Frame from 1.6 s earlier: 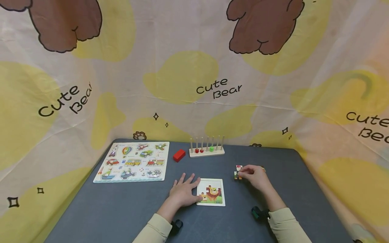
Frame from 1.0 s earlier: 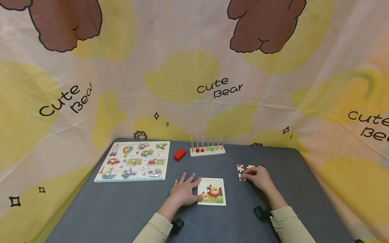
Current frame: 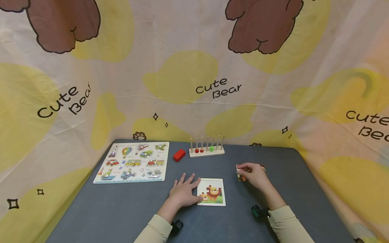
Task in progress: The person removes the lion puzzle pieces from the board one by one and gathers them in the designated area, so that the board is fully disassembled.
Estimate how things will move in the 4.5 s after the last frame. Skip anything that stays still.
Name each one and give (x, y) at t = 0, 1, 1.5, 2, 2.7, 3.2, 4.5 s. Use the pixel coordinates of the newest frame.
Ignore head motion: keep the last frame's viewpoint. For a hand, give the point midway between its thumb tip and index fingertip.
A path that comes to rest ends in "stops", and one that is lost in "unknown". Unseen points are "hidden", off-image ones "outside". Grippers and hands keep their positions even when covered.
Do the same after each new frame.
right hand: (236, 170) (223, 177) (216, 180) (209, 188) stops

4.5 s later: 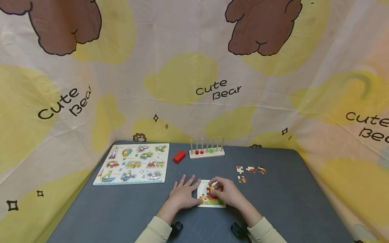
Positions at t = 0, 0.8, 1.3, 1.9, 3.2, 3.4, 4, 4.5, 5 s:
jigsaw piece with red lion mane: (211, 191) (226, 180) (238, 177) (248, 177) (253, 179) (253, 179) hidden hidden (254, 180)
right hand: (207, 189) (224, 178) (235, 174) (246, 172) (252, 173) (249, 173) (238, 175) (230, 181) (223, 185)

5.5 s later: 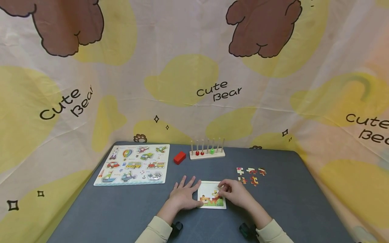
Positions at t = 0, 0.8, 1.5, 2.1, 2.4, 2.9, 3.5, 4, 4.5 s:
jigsaw piece with part of lion face: (217, 194) (218, 194) (218, 193) (225, 185) (235, 182) (252, 180) (262, 179) (265, 180) (264, 180)
right hand: (216, 191) (215, 196) (217, 194) (224, 183) (233, 181) (250, 178) (261, 177) (265, 179) (266, 179)

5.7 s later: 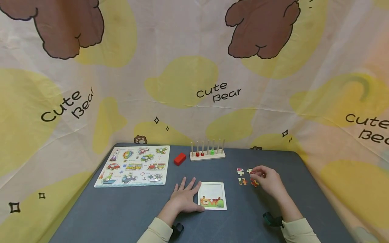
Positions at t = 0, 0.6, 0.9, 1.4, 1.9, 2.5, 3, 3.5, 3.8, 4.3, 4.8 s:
jigsaw corner piece with lion cub: (205, 202) (205, 202) (205, 202) (205, 202) (205, 202) (204, 201) (204, 201) (204, 202) (205, 201) (205, 197) (217, 188)
right hand: (249, 174) (238, 181) (230, 185) (217, 192) (207, 198) (200, 202) (200, 204) (201, 204) (201, 200) (203, 197) (214, 187)

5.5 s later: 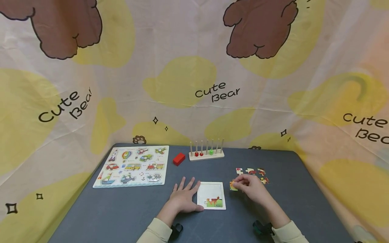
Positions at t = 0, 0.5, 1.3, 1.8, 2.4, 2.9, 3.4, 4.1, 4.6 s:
jigsaw corner piece with lion cub: (234, 186) (243, 188) (243, 191) stops
right hand: (231, 185) (240, 187) (242, 190) (241, 184) (235, 180) (225, 184) (217, 189) (205, 204) (205, 205)

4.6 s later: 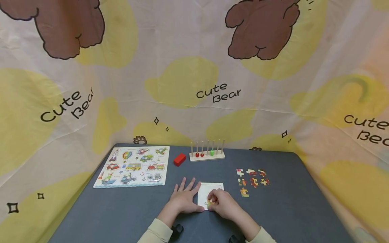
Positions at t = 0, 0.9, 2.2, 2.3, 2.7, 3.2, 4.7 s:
jigsaw edge piece with lion body and grass: (210, 203) (212, 202) (232, 187) (233, 187) (245, 187) (255, 188) (257, 193)
right hand: (206, 205) (207, 206) (230, 187) (233, 187) (244, 185) (253, 186) (253, 183)

